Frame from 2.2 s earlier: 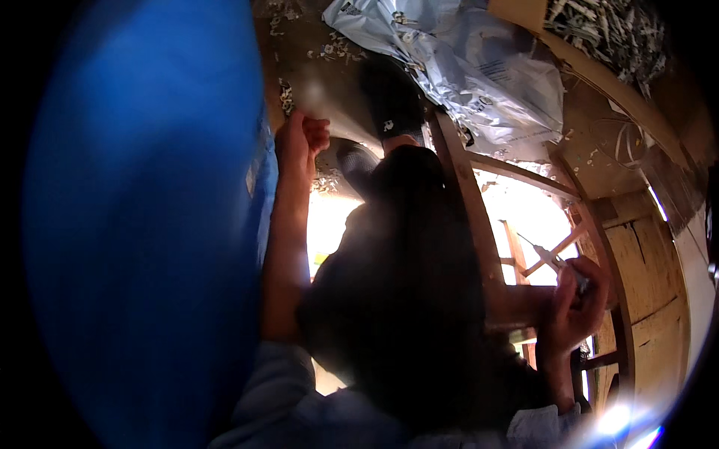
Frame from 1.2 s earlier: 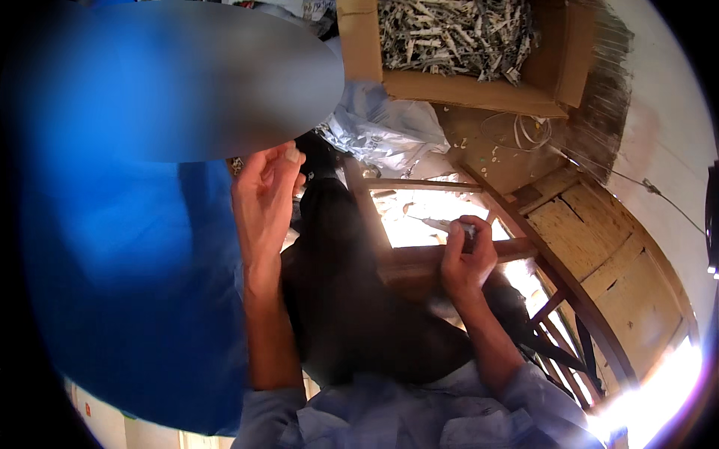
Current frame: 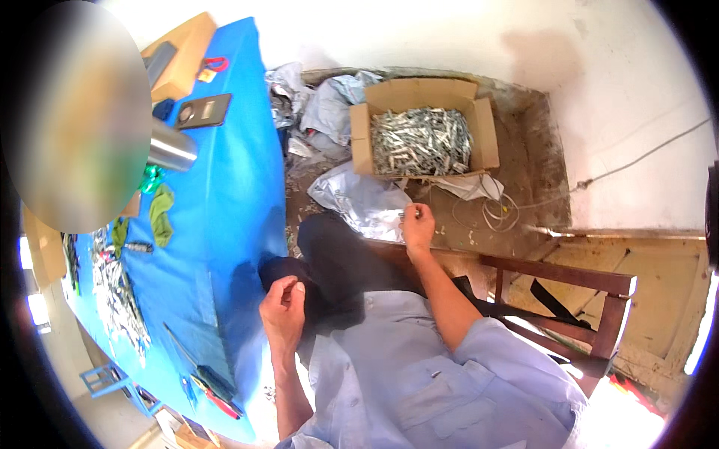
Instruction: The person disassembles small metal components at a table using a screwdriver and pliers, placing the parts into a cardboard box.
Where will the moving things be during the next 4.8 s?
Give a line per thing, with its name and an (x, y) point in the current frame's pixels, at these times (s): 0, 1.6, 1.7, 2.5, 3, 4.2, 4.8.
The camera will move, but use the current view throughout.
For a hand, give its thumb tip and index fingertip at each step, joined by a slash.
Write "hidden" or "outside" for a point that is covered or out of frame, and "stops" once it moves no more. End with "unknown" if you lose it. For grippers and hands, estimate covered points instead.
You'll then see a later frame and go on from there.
small silver cylindrical motor component: (418, 213) (293, 326) (294, 326) (295, 327) (274, 336) (303, 303) (303, 291)
left hand: (299, 286)/(295, 279) (283, 344)/(276, 336) (282, 344)/(277, 337) (293, 337)/(279, 337) (275, 343)/(268, 343) (305, 313)/(300, 320) (307, 301)/(305, 309)
right hand: (408, 204)/(407, 209) (284, 300)/(299, 320) (284, 301)/(300, 321) (287, 314)/(292, 319) (280, 341)/(279, 331) (310, 306)/(311, 298) (310, 293)/(311, 286)

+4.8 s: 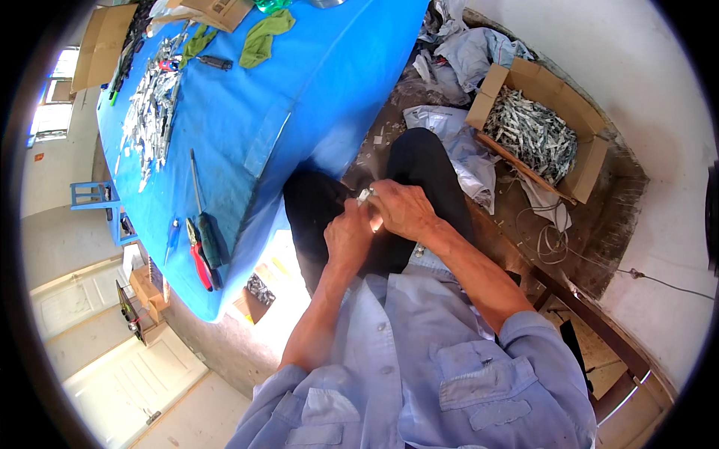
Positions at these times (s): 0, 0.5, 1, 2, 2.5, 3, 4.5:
small silver cylindrical motor component: (367, 194) (369, 187) (378, 178) (372, 183) (389, 165) (381, 173) (383, 176)
white and silver casing piece: hidden hidden hidden (362, 189) (365, 204) (353, 193) (361, 195)
left hand: (365, 206)/(357, 213) (372, 200)/(367, 207) (383, 192)/(375, 193) (364, 197)/(363, 184) (360, 209)/(359, 198) (359, 200)/(359, 191) (368, 204)/(368, 192)
right hand: (374, 200)/(378, 194) (373, 192)/(377, 189) (382, 181)/(380, 175) (376, 190)/(372, 178) (385, 175)/(381, 163) (382, 183)/(375, 166) (383, 182)/(379, 167)

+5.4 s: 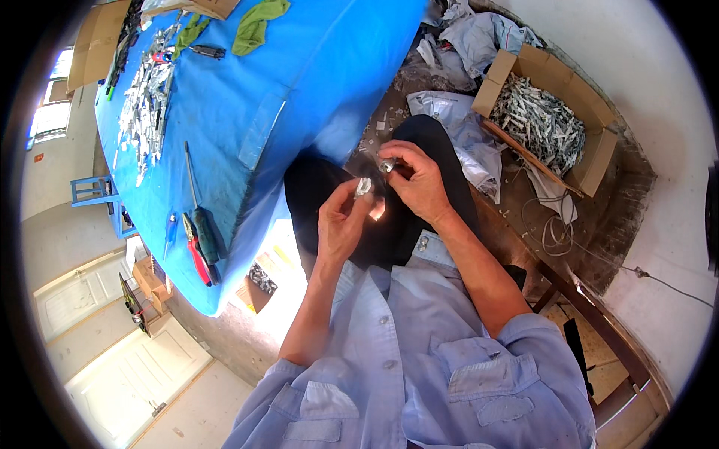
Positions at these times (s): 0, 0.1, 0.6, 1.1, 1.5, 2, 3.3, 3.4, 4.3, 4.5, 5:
small silver cylindrical motor component: (388, 165) (388, 165) (410, 140) (419, 138) (420, 140) hidden (350, 190) (338, 192) (239, 189) (228, 201) (229, 207)
white and silver casing piece: (364, 187) (364, 188) (363, 187) (363, 187) (339, 177) (514, 88) hidden hidden hidden hidden hidden
left hand: (371, 196)/(370, 182) (371, 196)/(370, 183) (372, 195)/(371, 183) (372, 196)/(371, 187) (349, 185)/(355, 180) (481, 125)/(462, 74) (351, 207)/(336, 190) (337, 207)/(324, 194) (242, 205)/(226, 196) (231, 213)/(217, 206) (220, 212)/(220, 210)
right hand: (389, 172)/(381, 156) (388, 173)/(381, 155) (416, 134)/(402, 133) (430, 123)/(414, 132) (431, 123)/(417, 133) (413, 133)/(410, 130) (367, 179)/(351, 180) (354, 182)/(339, 182) (247, 189)/(246, 183) (233, 201)/(232, 190) (234, 207)/(231, 195)

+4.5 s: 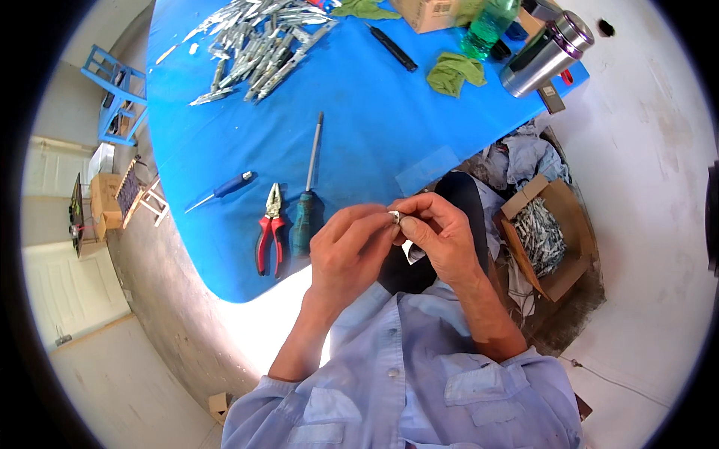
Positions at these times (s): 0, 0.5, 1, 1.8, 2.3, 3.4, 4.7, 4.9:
small silver cylindrical motor component: (395, 218) (397, 225) (422, 235) (435, 235) (429, 243) (440, 233) stops
left hand: (389, 229)/(388, 218) (384, 223)/(385, 222) (409, 226)/(415, 226) (428, 249)/(429, 236) (417, 247)/(420, 241) (380, 235)/(378, 234) (423, 256)/(426, 244) (431, 257)/(441, 244)
right hand: (403, 221)/(398, 209) (406, 228)/(401, 214) (432, 237)/(426, 228) (444, 237)/(437, 228) (435, 244)/(430, 238) (448, 237)/(443, 225) (439, 250)/(442, 238) (441, 247)/(445, 235)

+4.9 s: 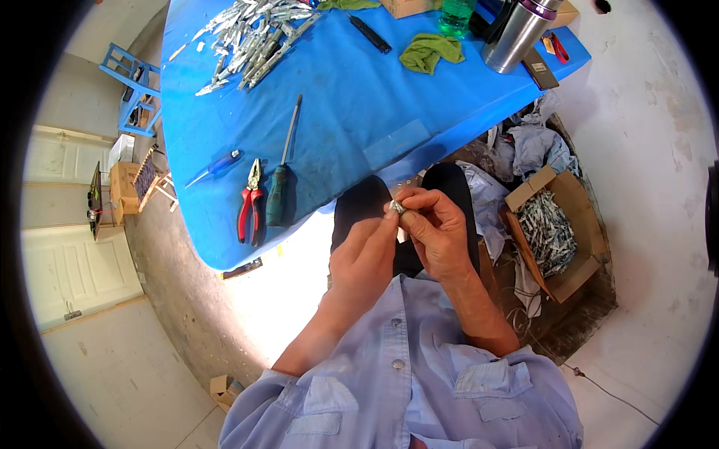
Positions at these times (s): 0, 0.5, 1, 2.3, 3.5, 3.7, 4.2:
small silver cylindrical motor component: (397, 208) (397, 209) (390, 219) (388, 228) (390, 226) (389, 234) (412, 216)
left hand: (390, 228)/(397, 213) (370, 225)/(374, 216) (376, 229)/(376, 225) (359, 220)/(359, 225) (366, 224)/(363, 223) (352, 218)/(349, 217) (360, 209)/(358, 206)
right hand: (403, 219)/(405, 205) (403, 216)/(403, 198) (395, 233)/(396, 214) (383, 240)/(381, 222) (388, 233)/(388, 218) (389, 236)/(389, 222) (411, 226)/(408, 208)

